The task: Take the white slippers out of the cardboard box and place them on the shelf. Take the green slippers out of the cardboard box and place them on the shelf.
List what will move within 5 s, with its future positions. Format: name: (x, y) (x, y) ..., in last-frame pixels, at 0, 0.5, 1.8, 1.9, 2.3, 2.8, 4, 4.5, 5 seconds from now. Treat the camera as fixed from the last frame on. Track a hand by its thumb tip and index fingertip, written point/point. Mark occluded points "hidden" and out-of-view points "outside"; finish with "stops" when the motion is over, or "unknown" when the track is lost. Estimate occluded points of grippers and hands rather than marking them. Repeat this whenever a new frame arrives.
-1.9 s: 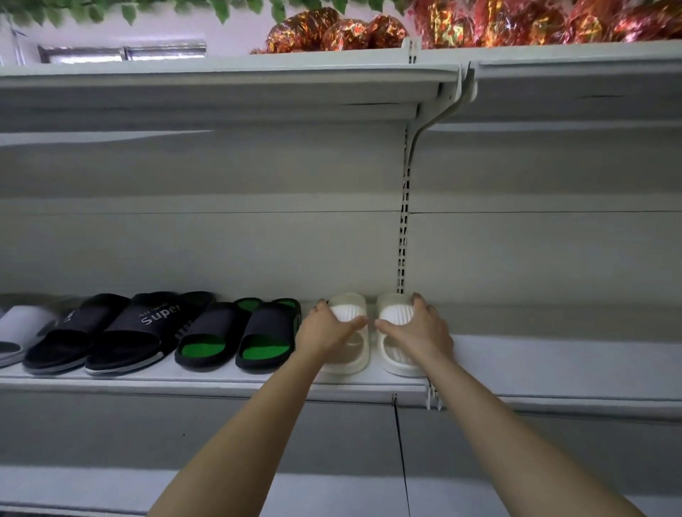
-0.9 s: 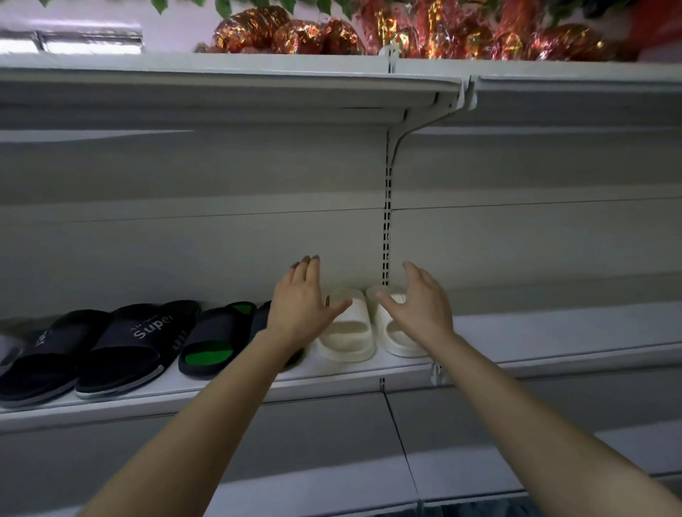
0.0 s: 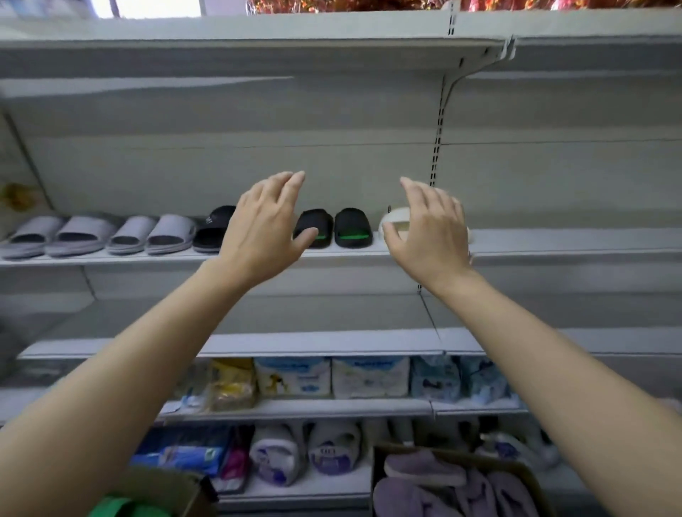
bright green slipper: (117, 508) (117, 508) (117, 508) (117, 508) outside (56, 505) (330, 293) (475, 255) (535, 219)
bright green slipper: hidden outside outside outside outside outside (396, 314) (552, 270) (602, 228)
left hand: (312, 228)/(294, 174) (142, 316)/(138, 267) outside/(125, 488) outside/(128, 488) outside/(120, 496) outside/(90, 481) (330, 307)/(318, 268) (482, 266)/(450, 228) (545, 226)/(508, 198)
right hand: (389, 222)/(406, 183) (231, 304)/(248, 267) outside outside outside outside/(149, 512) (373, 330)/(429, 298) (540, 287)/(598, 247) (595, 243)/(643, 206)

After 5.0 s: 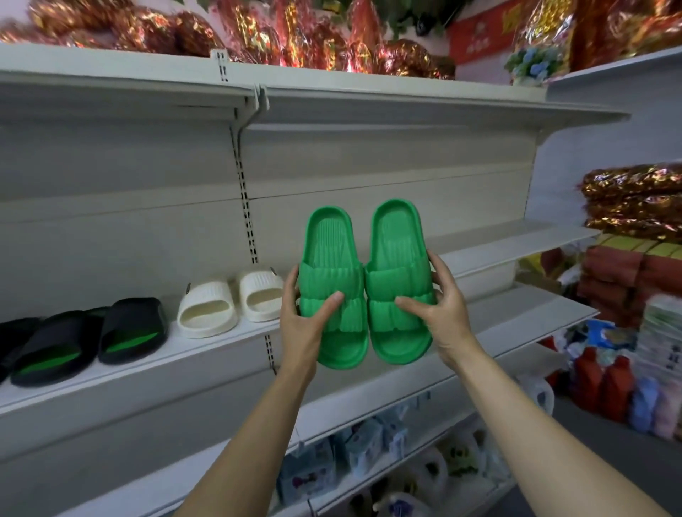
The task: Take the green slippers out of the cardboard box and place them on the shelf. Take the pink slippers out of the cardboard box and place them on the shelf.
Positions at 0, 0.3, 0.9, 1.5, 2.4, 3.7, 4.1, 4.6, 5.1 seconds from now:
bright green slipper: (332, 287) (348, 258) (330, 260) (325, 283) (325, 280) stops
bright green slipper: (399, 281) (400, 250) (361, 263) (353, 276) stops
left hand: (342, 295)/(303, 266) (360, 258)/(323, 239) (334, 251)/(311, 247) (333, 266)/(301, 270) (333, 262)/(295, 257) (169, 362)/(122, 287) outside unknown
right hand: (395, 302)/(424, 254) (399, 265)/(418, 223) (361, 258)/(361, 246) (340, 269)/(354, 252) (342, 260)/(361, 242) (271, 321)/(286, 264) (11, 494)/(52, 389) outside outside

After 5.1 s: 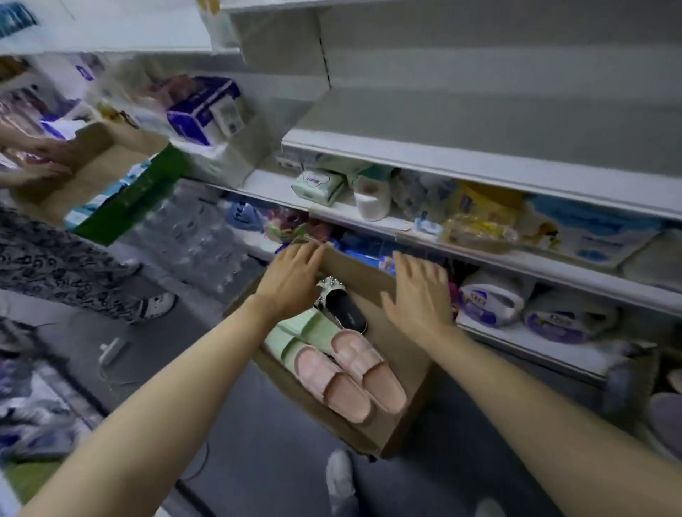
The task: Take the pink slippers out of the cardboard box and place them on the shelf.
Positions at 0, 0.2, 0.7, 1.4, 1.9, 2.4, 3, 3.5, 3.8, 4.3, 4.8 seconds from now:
pink slipper: (368, 369) (368, 369) (368, 369) (375, 318) (374, 322) (350, 320) (450, 259) outside hidden hidden hidden
pink slipper: (331, 384) (331, 384) (331, 384) (362, 372) (385, 362) (380, 360) (511, 305) outside hidden hidden hidden
left hand: (322, 286)/(324, 245) (328, 309)/(341, 278) (337, 365)/(380, 342) (357, 334)/(370, 303) (364, 342)/(368, 302) (347, 327)/(361, 305) (435, 270)/(440, 228) outside unknown
right hand: (384, 291)/(398, 252) (364, 332)/(383, 306) (323, 387)/(344, 383) (355, 378)/(369, 366) (368, 365)/(391, 389) (375, 357)/(409, 359) (491, 309)/(561, 299) unknown

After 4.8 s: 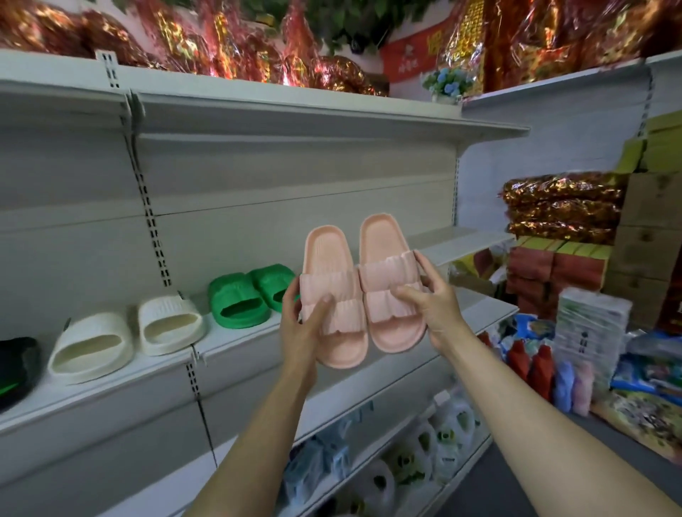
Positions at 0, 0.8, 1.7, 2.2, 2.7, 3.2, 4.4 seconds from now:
pink slipper: (332, 296) (329, 272) (329, 277) (328, 278) (323, 276) (323, 276) hidden
pink slipper: (391, 284) (364, 260) (357, 266) (355, 266) (365, 259) hidden hidden
left hand: (330, 294)/(302, 275) (333, 256)/(312, 258) (343, 262)/(316, 264) (342, 262)/(314, 264) (332, 252)/(304, 226) (298, 268)/(273, 224) unknown
right hand: (390, 290)/(410, 253) (365, 254)/(361, 246) (351, 265)/(353, 247) (349, 266)/(352, 247) (358, 251)/(362, 228) (342, 255)/(347, 225) unknown

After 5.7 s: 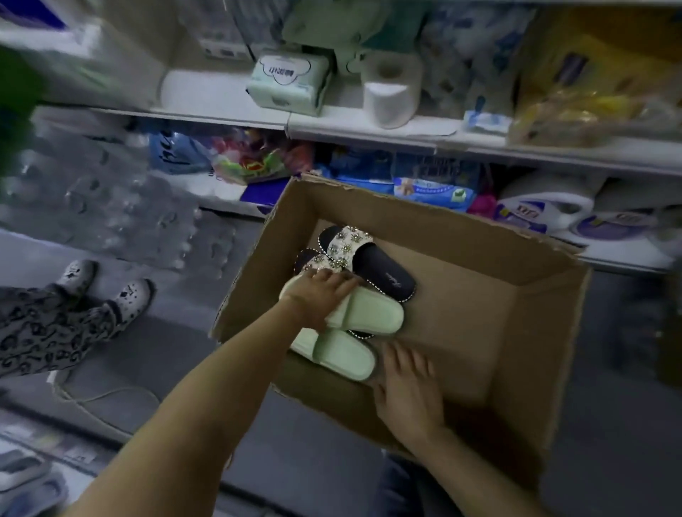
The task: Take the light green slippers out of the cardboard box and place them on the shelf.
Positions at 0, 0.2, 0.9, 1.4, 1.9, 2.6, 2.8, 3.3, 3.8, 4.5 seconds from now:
light green slipper: (346, 306) (344, 302) (347, 293) (388, 292) (381, 301) (543, 321) outside hidden hidden hidden
light green slipper: (330, 350) (330, 350) (344, 341) (414, 323) (421, 328) (596, 340) outside hidden hidden hidden
left hand: (323, 333)/(358, 273) (324, 323)/(356, 271) (320, 316)/(349, 263) (389, 322)/(366, 267) (390, 322)/(362, 271) (510, 338)/(474, 265) outside unknown
right hand: (377, 403)/(387, 355) (354, 409)/(367, 366) (385, 359)/(393, 341) (446, 297)/(462, 292) (408, 341)/(450, 311) (585, 361)/(619, 297) outside unknown

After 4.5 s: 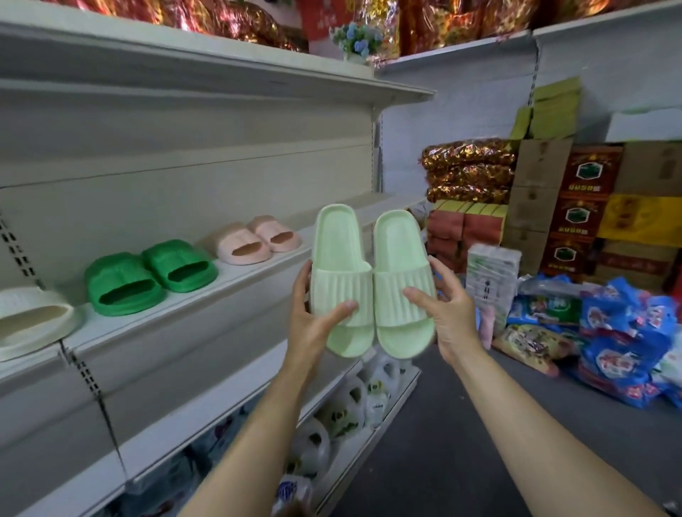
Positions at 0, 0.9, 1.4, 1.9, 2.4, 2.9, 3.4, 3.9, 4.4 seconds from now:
light green slipper: (342, 280) (343, 210) (318, 216) (315, 224) (312, 224) (312, 224) (321, 222) stops
light green slipper: (403, 284) (372, 206) (342, 208) (332, 218) (330, 217) (330, 218) (342, 213) stops
left hand: (358, 303)/(314, 261) (351, 212)/(326, 201) (320, 211)/(308, 210) (323, 212)/(295, 219) (317, 215)/(289, 216) (319, 214)/(289, 215) (325, 203)/(296, 186) (345, 202)/(328, 170) (298, 282)/(263, 238)
right hand: (404, 290)/(426, 257) (372, 206)/(375, 192) (338, 200)/(340, 196) (323, 217)/(322, 206) (323, 215)/(320, 205) (322, 215)/(321, 204) (333, 199)/(333, 183) (366, 195)/(361, 174) (319, 255)/(302, 221)

